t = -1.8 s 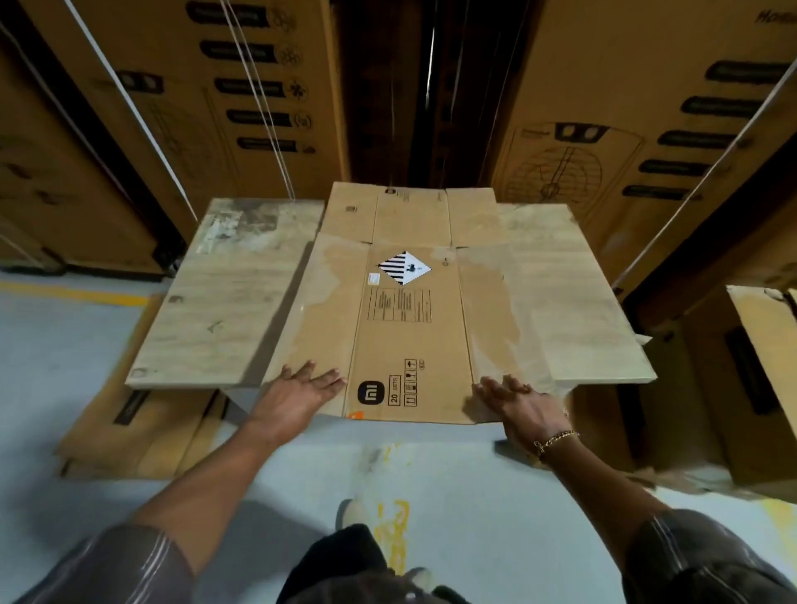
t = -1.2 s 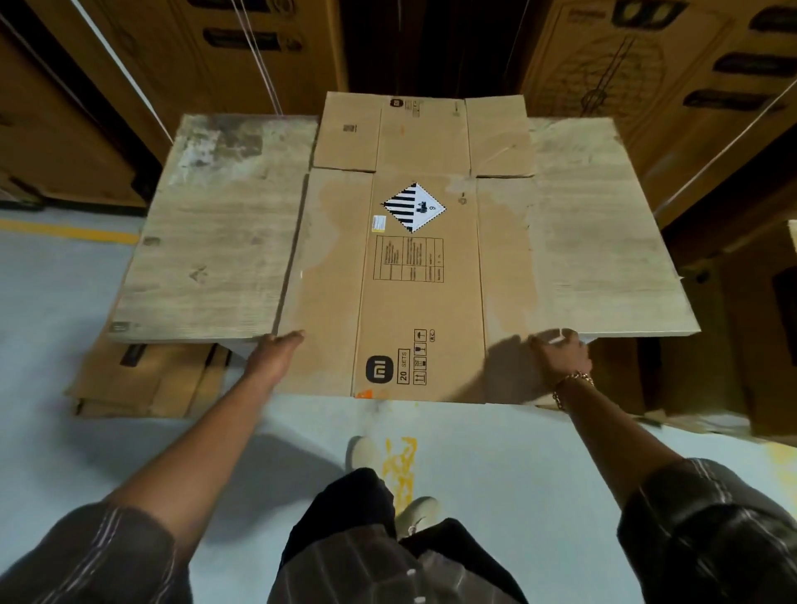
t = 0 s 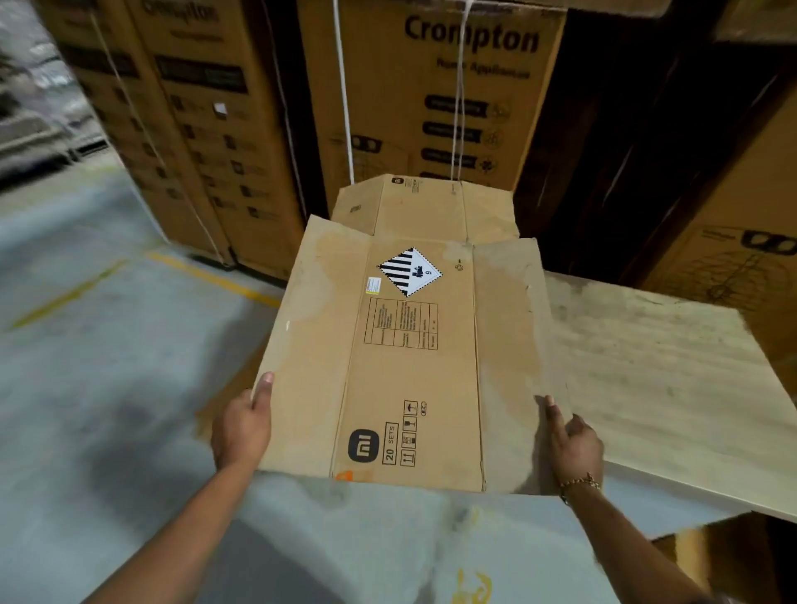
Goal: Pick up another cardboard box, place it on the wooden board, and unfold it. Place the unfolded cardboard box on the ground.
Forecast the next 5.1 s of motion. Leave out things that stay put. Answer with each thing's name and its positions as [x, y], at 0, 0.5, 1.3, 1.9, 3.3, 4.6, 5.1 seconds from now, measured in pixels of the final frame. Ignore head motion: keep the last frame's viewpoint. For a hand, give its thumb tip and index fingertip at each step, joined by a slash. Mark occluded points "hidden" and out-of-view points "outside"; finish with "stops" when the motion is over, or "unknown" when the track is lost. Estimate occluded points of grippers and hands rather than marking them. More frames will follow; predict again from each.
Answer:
flattened Mi cardboard box with hazard label: [411, 334] [247, 316] [236, 319] [269, 351] [273, 402] stops
left hand: [263, 375]/[258, 402] [49, 347]/[61, 373] [108, 301]/[108, 328] [183, 325]/[178, 342] [203, 255]/[223, 249] [686, 411]/[690, 398] outside
right hand: [554, 401]/[558, 443] [345, 357]/[352, 393] [282, 331]/[284, 363] [296, 367]/[298, 383] [255, 285]/[292, 295] outside outside

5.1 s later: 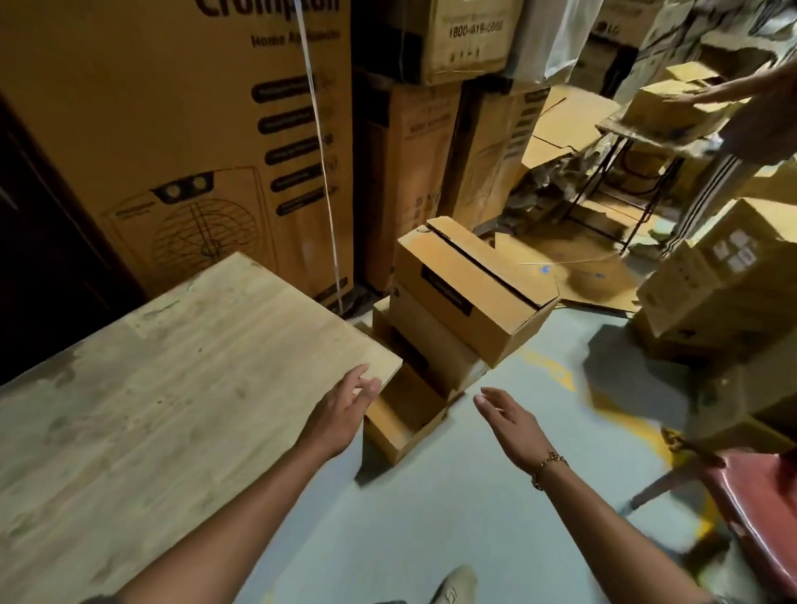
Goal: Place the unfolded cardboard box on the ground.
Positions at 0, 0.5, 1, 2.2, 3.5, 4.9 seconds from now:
orange-brown Crompton cardboard box: [402, 408] [402, 408] [402, 408] [413, 335] [82, 457] [84, 477]
left hand: [377, 379]/[371, 364] [419, 345]/[417, 359] [414, 377]/[409, 396] [426, 371]/[401, 389] [32, 575]/outside outside
right hand: [478, 395]/[480, 391] [470, 344]/[471, 347] [446, 356]/[448, 362] [467, 342]/[460, 337] [182, 419]/[191, 392] [266, 357]/[233, 298]

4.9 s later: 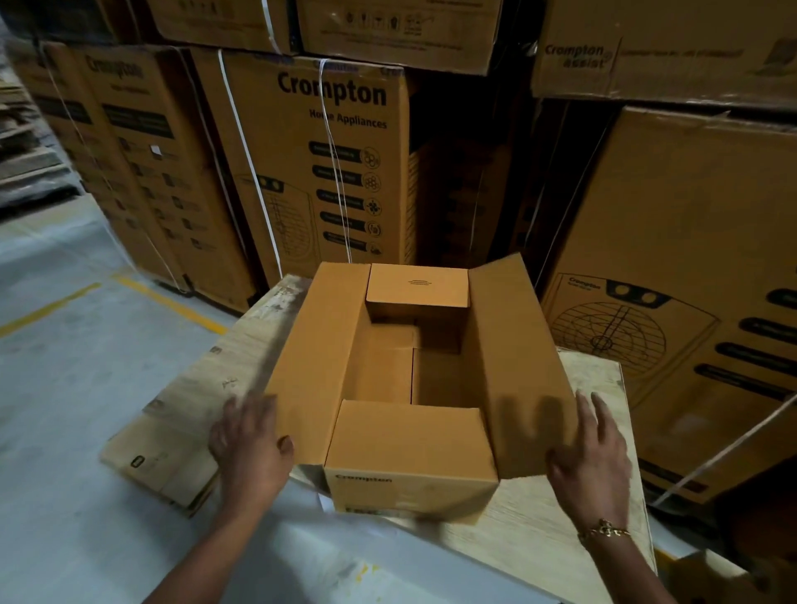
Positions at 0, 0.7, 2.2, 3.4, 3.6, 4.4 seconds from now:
orange-brown Crompton cardboard box: [415, 392] [392, 382] [400, 382] [426, 352] [427, 352] [420, 358]
left hand: [291, 444]/[272, 403] [370, 400]/[364, 376] [373, 384]/[339, 353] [371, 332]/[354, 297] [369, 336]/[357, 298] [369, 404]/[337, 370]
right hand: [550, 458]/[578, 399] [478, 417]/[497, 430] [440, 451]/[492, 402] [445, 282]/[453, 270] [452, 289]/[454, 273] [468, 420]/[494, 415]

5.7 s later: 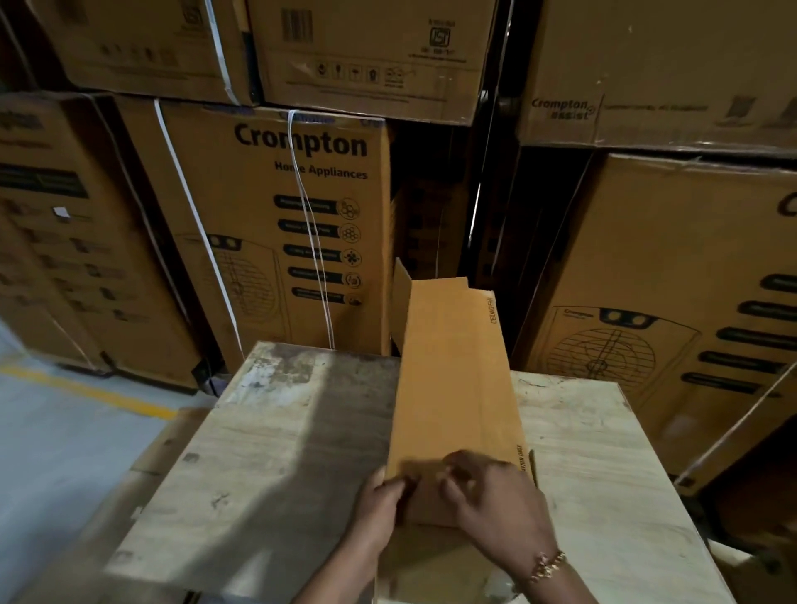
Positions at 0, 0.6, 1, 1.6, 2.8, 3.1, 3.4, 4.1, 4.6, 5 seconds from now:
orange-brown Crompton cardboard box: [451, 430] [458, 435] [428, 449] [430, 459] [453, 484] [461, 489] [457, 497] [442, 448] [416, 426] [428, 429]
left hand: [421, 478]/[404, 469] [384, 458]/[407, 474] [298, 456]/[332, 487] [422, 509]/[409, 438] [431, 538]/[435, 466] [441, 575]/[442, 543] outside [417, 534]/[361, 453] [382, 484]/[365, 479] [372, 471]/[368, 491]
right hand: [440, 479]/[446, 455] [466, 484]/[505, 439] [366, 513]/[403, 453] [428, 504]/[481, 455] [529, 447]/[519, 450] [517, 466]/[516, 472] [500, 512]/[502, 495] [422, 442]/[420, 447] [367, 418]/[357, 431] [444, 495]/[466, 438]

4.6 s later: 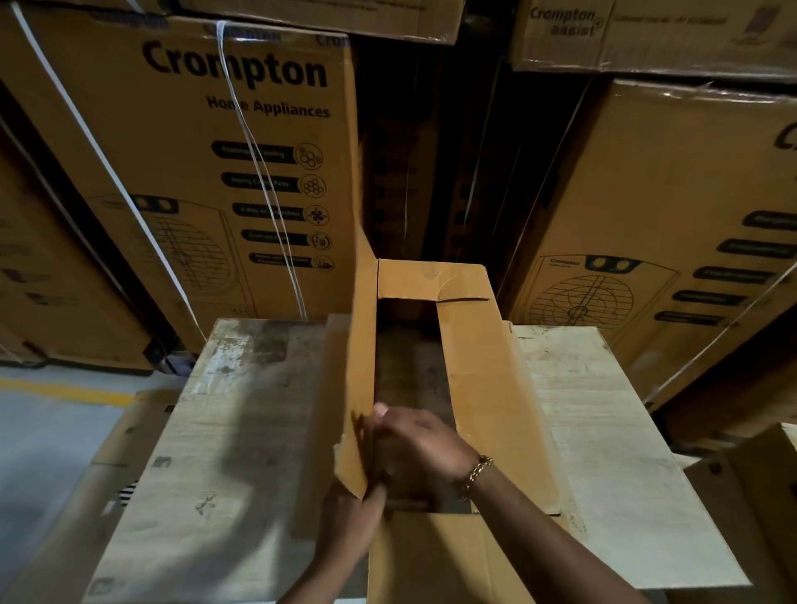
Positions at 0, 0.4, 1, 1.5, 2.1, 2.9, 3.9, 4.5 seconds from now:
orange-brown Crompton cardboard box: [426, 411] [434, 408] [382, 365] [403, 402] [413, 502] [397, 490] [390, 490] [416, 492]
left hand: [393, 475]/[371, 468] [380, 462]/[375, 479] [361, 380]/[354, 441] [500, 537]/[480, 453] outside/[320, 598] outside [238, 580]/outside [221, 558]/[217, 586]
right hand: [376, 415]/[363, 428] [459, 475]/[475, 412] [520, 406]/[507, 368] [532, 449]/[526, 435] [570, 583]/[564, 554] outside [506, 583]/[461, 597] [578, 599]/[566, 584]

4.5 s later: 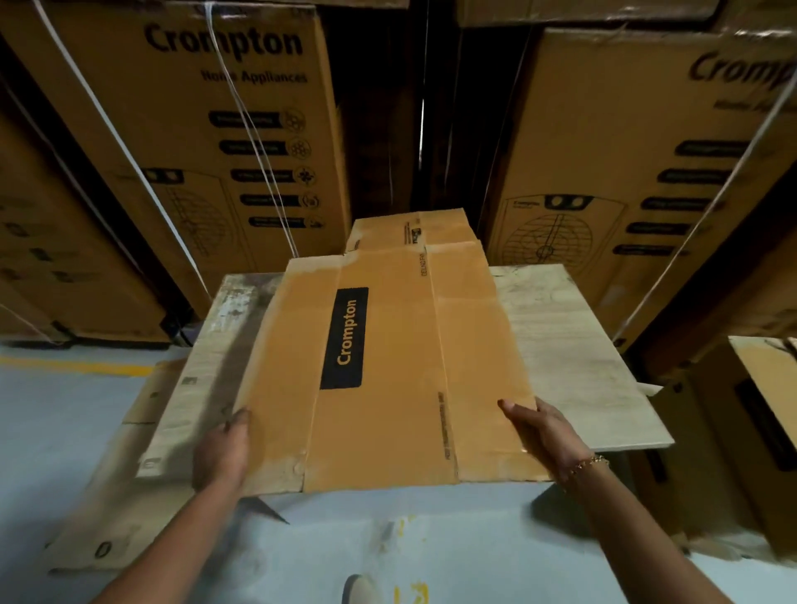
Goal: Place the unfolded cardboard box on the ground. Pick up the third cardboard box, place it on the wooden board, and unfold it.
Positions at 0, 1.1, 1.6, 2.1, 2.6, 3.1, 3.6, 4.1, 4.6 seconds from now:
orange-brown Crompton cardboard box: [386, 355] [398, 411] [165, 370] outside outside outside [83, 439] [125, 463] [20, 440]
left hand: [243, 408]/[242, 435] [251, 464]/[252, 476] outside outside outside outside outside [49, 510]/[44, 513] outside
right hand: [502, 407]/[500, 409] [530, 449]/[540, 461] [332, 384]/[352, 417] [143, 375]/[157, 409] [93, 386]/[103, 415] [65, 420]/[72, 448] [144, 459]/[143, 472] [160, 496]/[182, 502] [41, 459]/[102, 449]

